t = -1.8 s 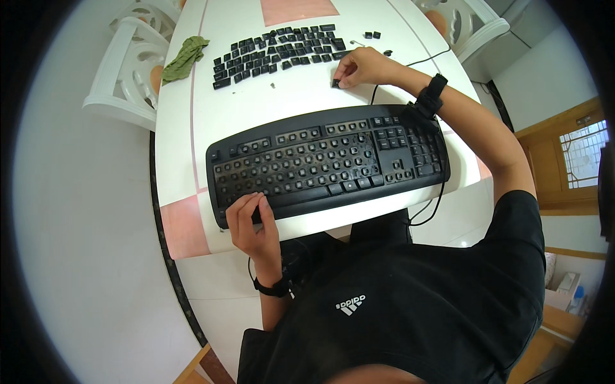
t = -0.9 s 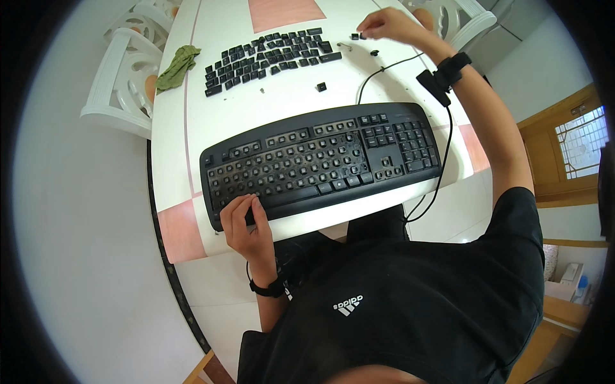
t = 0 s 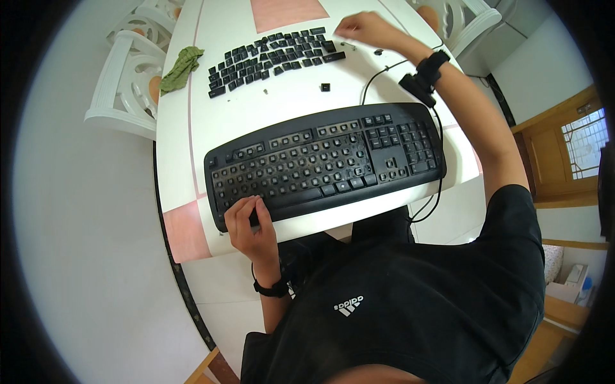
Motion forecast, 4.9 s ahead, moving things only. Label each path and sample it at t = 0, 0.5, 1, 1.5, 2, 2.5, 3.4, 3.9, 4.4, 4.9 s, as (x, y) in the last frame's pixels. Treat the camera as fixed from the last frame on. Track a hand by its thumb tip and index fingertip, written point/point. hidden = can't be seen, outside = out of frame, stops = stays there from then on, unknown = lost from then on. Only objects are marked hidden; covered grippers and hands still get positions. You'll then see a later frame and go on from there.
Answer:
black keycap: (358, 33) (356, 32) (338, 70) (342, 75) (350, 74) (352, 84) (344, 76) (343, 73) (342, 73) (338, 78)
right hand: (336, 36)/(337, 33) (357, 34)/(357, 29) (343, 70)/(332, 68) (347, 79)/(328, 73) (359, 80)/(346, 74) (359, 89)/(344, 80) (349, 77)/(344, 76) (351, 74)/(340, 69) (346, 72)/(338, 70) (342, 81)/(341, 75)

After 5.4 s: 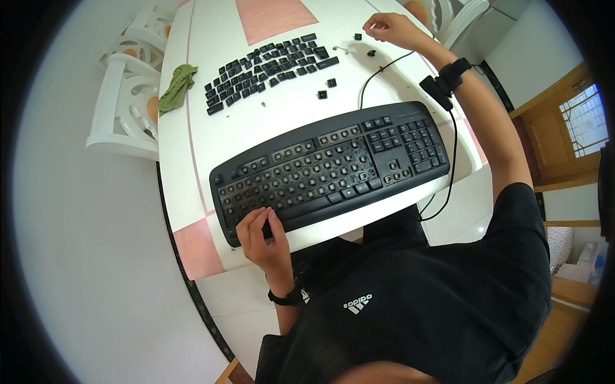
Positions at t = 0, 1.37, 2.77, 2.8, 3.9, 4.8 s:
black keycap: (371, 53) (339, 64) (348, 84) (349, 85) (348, 90) (348, 80)
right hand: (365, 32)/(365, 29) (343, 62)/(329, 60) (353, 82)/(346, 78) (353, 84)/(348, 81) (352, 96)/(343, 91) (353, 78)/(343, 76)

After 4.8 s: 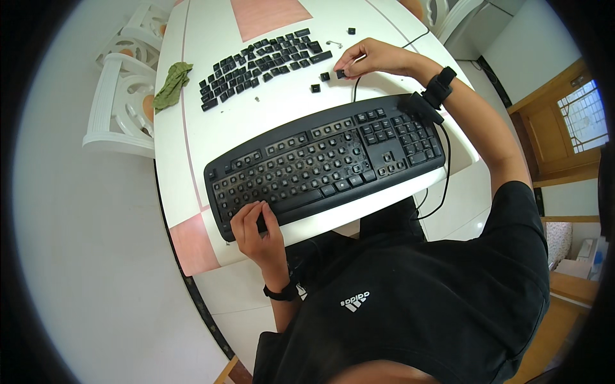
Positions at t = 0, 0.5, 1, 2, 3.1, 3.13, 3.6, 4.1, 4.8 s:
black keycap: (341, 73) (337, 78) (333, 85) (328, 88) stops
right hand: (346, 71)/(336, 70) (343, 77)/(329, 75) (338, 82)/(327, 79) (337, 91)/(325, 82) (441, 125)/(441, 141) (440, 126)/(441, 142) (438, 127)/(440, 142) (439, 122)/(439, 133) (442, 128)/(441, 135)

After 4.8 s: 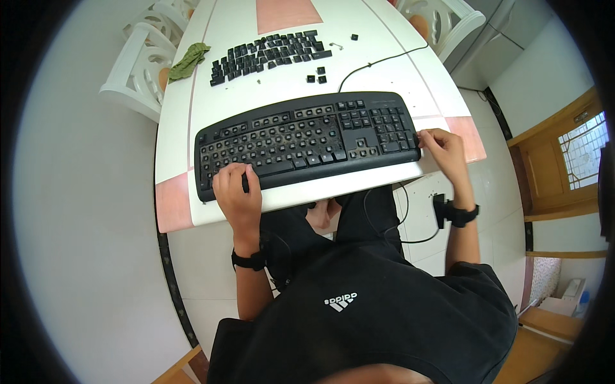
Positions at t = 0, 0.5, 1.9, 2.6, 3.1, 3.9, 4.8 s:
black keycap: (355, 36) (355, 36) (348, 40) (336, 80) stops
left hand: (249, 168)/(246, 168) (252, 172)/(248, 170) (248, 175)/(247, 172) (248, 174)/(247, 171) (247, 175)/(247, 172) (236, 177)/(239, 177) (232, 179)/(235, 181)
right hand: (424, 131)/(424, 139) (378, 82)/(382, 79) (351, 38)/(346, 39) (340, 79)/(337, 77) (386, 82)/(383, 77) (428, 137)/(424, 141) (435, 137)/(427, 143)

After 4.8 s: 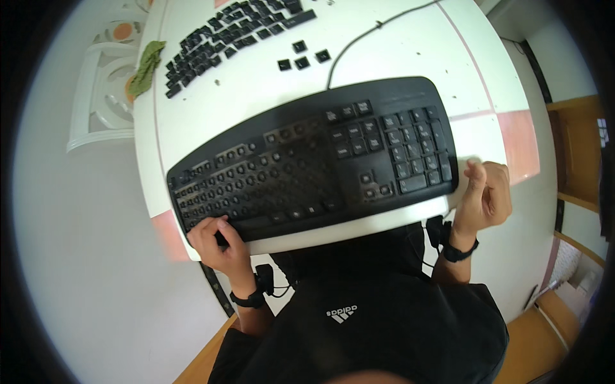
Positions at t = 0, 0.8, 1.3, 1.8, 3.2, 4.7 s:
left hand: (218, 220)/(222, 221) (227, 213)/(228, 217) (226, 212)/(226, 217) (225, 212)/(225, 215) (230, 212)/(230, 216) (396, 200)/(398, 184)
right hand: (485, 161)/(472, 164) (481, 133)/(470, 143) (477, 132)/(469, 139) (429, 176)/(427, 169) (450, 181)/(413, 94) (407, 199)/(377, 142)

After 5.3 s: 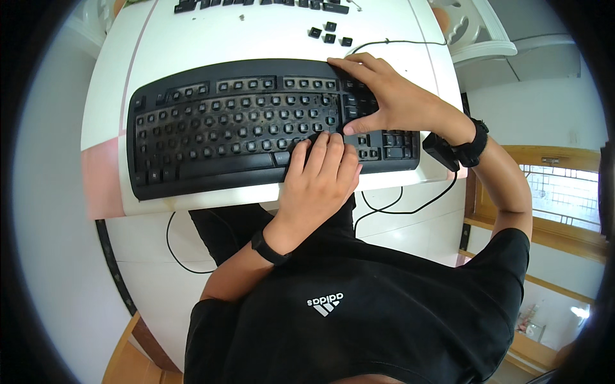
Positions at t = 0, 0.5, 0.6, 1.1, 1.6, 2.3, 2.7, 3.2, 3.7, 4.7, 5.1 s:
thin metal wire: (355, 4) (355, 4) (355, 4) (355, 4) (355, 4) (355, 4) (355, 4) (386, 36) (440, 164) (465, 217) hidden
left hand: (351, 167)/(345, 147) (354, 166)/(347, 149) (353, 166)/(346, 148) (354, 165)/(346, 147) (352, 164)/(345, 149) (347, 165)/(340, 148) (345, 164)/(338, 148) (351, 164)/(349, 134) (430, 168)/(427, 167) (450, 213)/(449, 209) (404, 177)/(426, 170)
right hand: (349, 130)/(334, 60) (355, 121)/(327, 59) (357, 120)/(328, 58) (360, 115)/(328, 56) (358, 113)/(327, 58) (358, 11)/(369, 12) (362, 12)/(367, 17) (404, 44)/(395, 40) (448, 178)/(457, 171) (463, 222)/(465, 220) (448, 170)/(451, 164)

